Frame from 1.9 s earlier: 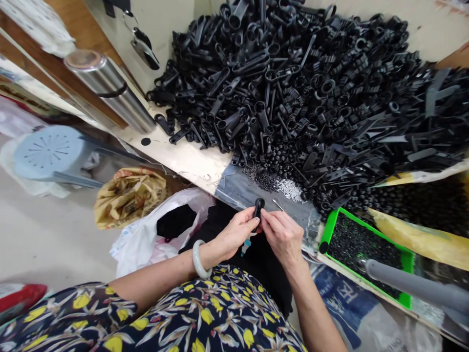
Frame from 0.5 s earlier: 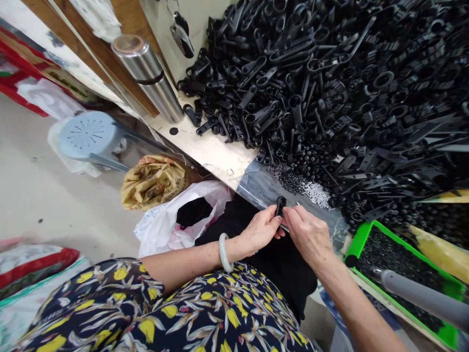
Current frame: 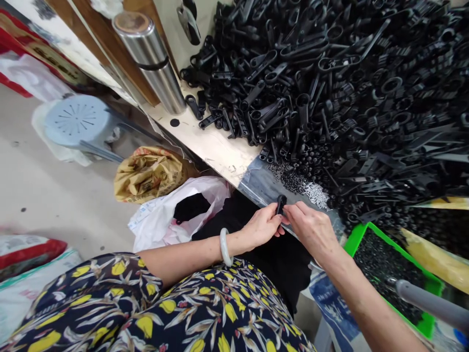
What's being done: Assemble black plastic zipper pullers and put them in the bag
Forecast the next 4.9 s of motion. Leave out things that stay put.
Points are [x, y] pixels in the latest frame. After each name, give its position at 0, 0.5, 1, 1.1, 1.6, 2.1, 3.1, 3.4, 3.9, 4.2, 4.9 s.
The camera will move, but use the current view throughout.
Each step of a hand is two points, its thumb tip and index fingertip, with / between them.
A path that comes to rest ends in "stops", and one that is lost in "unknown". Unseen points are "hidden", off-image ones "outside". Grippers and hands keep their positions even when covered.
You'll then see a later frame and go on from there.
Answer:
right hand: [289, 211]/[288, 214] [288, 211]/[289, 216] [289, 211]/[289, 213] [288, 211]/[289, 211] [290, 211]/[289, 215] [286, 210]/[286, 211] [284, 209]/[283, 213] [312, 208]/[309, 207] [302, 214]/[296, 211] [288, 215]/[281, 214] [288, 214]/[278, 210]

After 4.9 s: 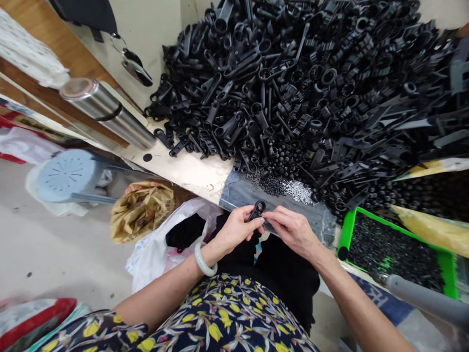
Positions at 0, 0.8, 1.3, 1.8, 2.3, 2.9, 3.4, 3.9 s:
black plastic puller body with ring end: [256, 212] [257, 212] [257, 211] [257, 210] [256, 207] [253, 201] [252, 207] [252, 207]
left hand: [268, 219]/[266, 218] [264, 218]/[264, 221] [262, 217]/[264, 219] [261, 218]/[259, 220] [258, 213]/[256, 221] [251, 208]/[252, 214] [260, 213]/[256, 216] [258, 213]/[256, 214]

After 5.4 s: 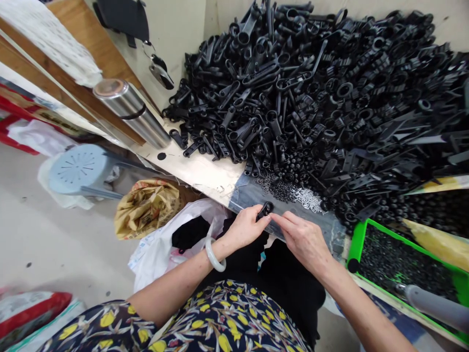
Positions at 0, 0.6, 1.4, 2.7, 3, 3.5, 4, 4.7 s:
black plastic puller body with ring end: [265, 211] [266, 210] [272, 207] [273, 205] [265, 192] [265, 197] [274, 204] [281, 219]
flat black plastic cover strip: hidden hidden hidden hidden hidden [353, 189] [288, 214] [288, 224]
left hand: [270, 217]/[265, 222] [268, 218]/[267, 220] [280, 214]/[277, 199] [278, 206]/[278, 198] [274, 194]/[263, 199] [281, 200]/[270, 196] [278, 212]/[277, 193] [282, 230]/[290, 214]
right hand: [284, 223]/[271, 217] [287, 227]/[276, 222] [285, 229]/[278, 222] [325, 202]/[319, 196] [325, 183]/[321, 184] [338, 181]/[337, 181] [294, 223]/[289, 219] [302, 227]/[292, 221]

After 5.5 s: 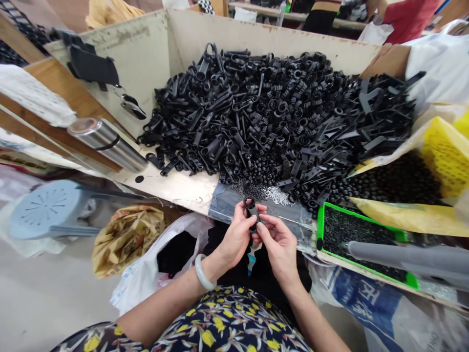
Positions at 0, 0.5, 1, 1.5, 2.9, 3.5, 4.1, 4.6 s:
black plastic puller body with ring end: [251, 210] [251, 211] [251, 212] [254, 214] [250, 211] [259, 216] stops
left hand: [259, 214]/[253, 206] [260, 215]/[255, 209] [261, 219]/[260, 211] [262, 222]/[262, 219] [252, 215]/[259, 210] [260, 227]/[266, 219] [261, 228]/[266, 214] [263, 233]/[264, 220]
right hand: [258, 224]/[260, 217] [259, 227]/[260, 221] [260, 230]/[258, 224] [259, 235]/[264, 222] [249, 229]/[246, 225] [255, 221]/[250, 212] [254, 228]/[247, 210] [254, 224]/[247, 213]

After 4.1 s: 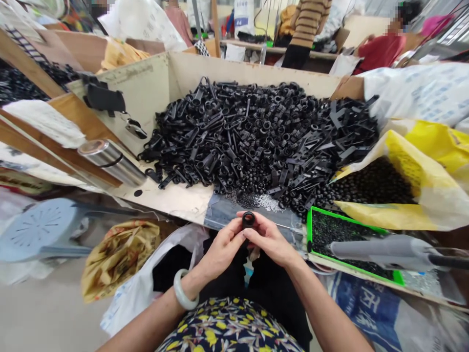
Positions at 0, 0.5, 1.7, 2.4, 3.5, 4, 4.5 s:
black plastic puller body with ring end: [248, 222] [249, 224] [238, 219] [239, 219] [234, 217] stops
left hand: [250, 231]/[255, 219] [253, 236]/[255, 224] [238, 219]/[244, 216] [241, 219]/[243, 217] [248, 181]/[247, 184] [240, 155]/[244, 147] [262, 188]/[260, 190]
right hand: [244, 231]/[238, 216] [245, 228]/[239, 219] [257, 211]/[255, 207] [272, 177]/[268, 175] [263, 169]/[260, 169] [261, 176]/[259, 177] [276, 219]/[272, 219]

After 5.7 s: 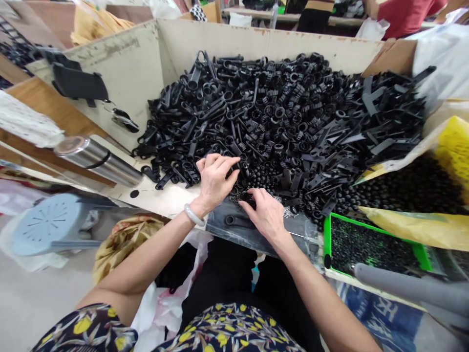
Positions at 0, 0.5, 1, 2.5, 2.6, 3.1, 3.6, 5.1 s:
small black plastic cap: hidden hidden [246, 175] [248, 232] [249, 232] [250, 223] [256, 222] [254, 214]
left hand: [236, 172]/[240, 164] [227, 150]/[228, 141] [246, 176]/[246, 178] [248, 234]/[249, 226] [249, 235]/[251, 229] [246, 225]/[249, 221] [251, 224]/[256, 221] [252, 218]/[256, 211]
right hand: [245, 202]/[250, 196] [248, 190]/[248, 181] [268, 167]/[262, 162] [279, 217]/[279, 219] [280, 217]/[280, 217] [281, 219]/[279, 219] [263, 223]/[260, 225] [260, 219]/[255, 217]

